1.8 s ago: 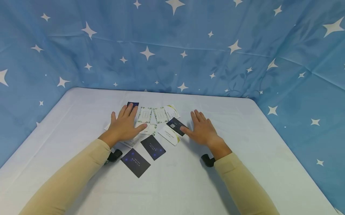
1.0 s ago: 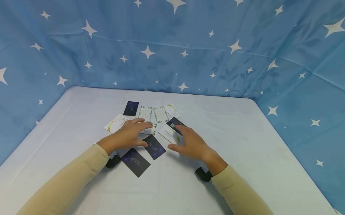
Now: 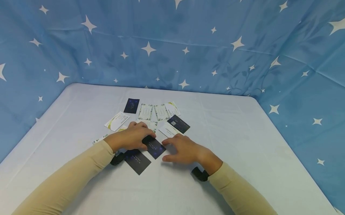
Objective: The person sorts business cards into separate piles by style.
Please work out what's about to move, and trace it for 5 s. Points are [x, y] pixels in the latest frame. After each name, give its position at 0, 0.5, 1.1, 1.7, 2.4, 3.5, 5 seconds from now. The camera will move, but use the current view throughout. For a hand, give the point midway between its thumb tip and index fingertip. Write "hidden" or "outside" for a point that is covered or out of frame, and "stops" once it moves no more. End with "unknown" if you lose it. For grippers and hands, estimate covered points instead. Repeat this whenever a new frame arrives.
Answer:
dark blue business card: [155, 148] [156, 145] [163, 140] [181, 125] [192, 109] stops
left hand: [154, 144] [156, 145] [161, 139] [178, 124] [190, 109] [191, 109] [177, 123]
right hand: [165, 152] [166, 150] [173, 142] [193, 126] [202, 109] [202, 110] [185, 128]

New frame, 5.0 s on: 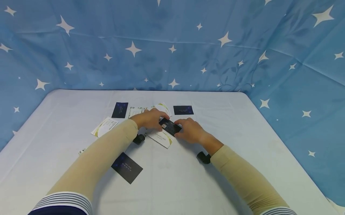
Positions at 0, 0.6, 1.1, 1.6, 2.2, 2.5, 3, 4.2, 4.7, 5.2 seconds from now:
dark business card with QR code: [170, 127] [171, 126] [172, 126] [177, 123] [185, 112] stops
left hand: [168, 125] [169, 124] [169, 124] [173, 121] [182, 112] [182, 110] [182, 110] [181, 110] [172, 113] [152, 136]
right hand: [177, 130] [179, 129] [181, 128] [186, 123] [194, 112] [195, 110] [194, 109] [194, 109] [188, 116] [170, 134]

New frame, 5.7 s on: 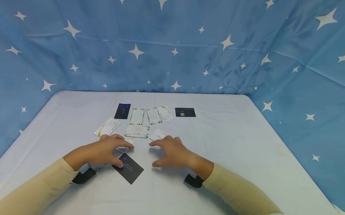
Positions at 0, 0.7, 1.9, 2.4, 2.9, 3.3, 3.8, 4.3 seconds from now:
dark blue business card: [128, 168] [127, 170] [156, 142] [178, 122] [185, 113] stops
left hand: [132, 158] [128, 164] [152, 143] [172, 122] [181, 112] stops
right hand: [153, 156] [147, 171] [168, 142] [189, 122] [195, 112] stops

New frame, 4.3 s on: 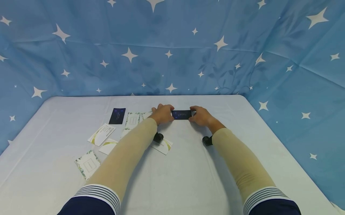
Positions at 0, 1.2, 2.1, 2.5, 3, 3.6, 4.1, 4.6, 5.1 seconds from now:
dark blue business card: [117, 116] [117, 116] [117, 116] [117, 116] [117, 116] [117, 119] [118, 119] [115, 116] [125, 111]
left hand: [176, 114] [174, 111] [130, 113] [120, 112] [119, 112] [112, 116] [115, 117] [112, 115] [122, 112]
right hand: [192, 113] [188, 110] [143, 120] [127, 126] [119, 127] [125, 119] [125, 120] [123, 116] [134, 110]

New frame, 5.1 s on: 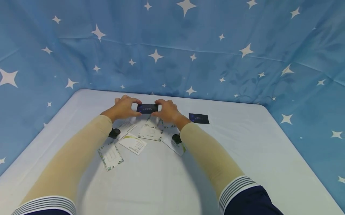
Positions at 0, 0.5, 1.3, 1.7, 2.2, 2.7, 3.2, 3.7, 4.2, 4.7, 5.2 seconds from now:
dark blue business card: [147, 109] [173, 111] [200, 117] [201, 118] [203, 118] [205, 119] [205, 118] [206, 118] [207, 117] [211, 117] [211, 117]
left hand: [144, 109] [167, 110] [193, 116] [194, 117] [196, 117] [195, 117] [195, 117] [195, 117] [195, 118] [194, 115] [176, 116]
right hand: [155, 108] [180, 110] [207, 116] [208, 117] [210, 118] [211, 119] [210, 118] [209, 118] [209, 118] [208, 117] [195, 120]

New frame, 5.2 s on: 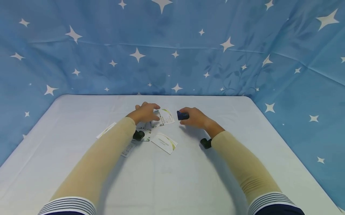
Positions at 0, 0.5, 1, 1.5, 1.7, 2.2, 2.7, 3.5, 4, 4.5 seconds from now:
left hand: [163, 114] [157, 122] [159, 116] [162, 114] [162, 116] [163, 114] [163, 114] [164, 124] [161, 143] [161, 144]
right hand: [182, 117] [169, 120] [169, 120] [170, 117] [171, 118] [172, 115] [173, 114] [172, 125] [171, 146] [171, 147]

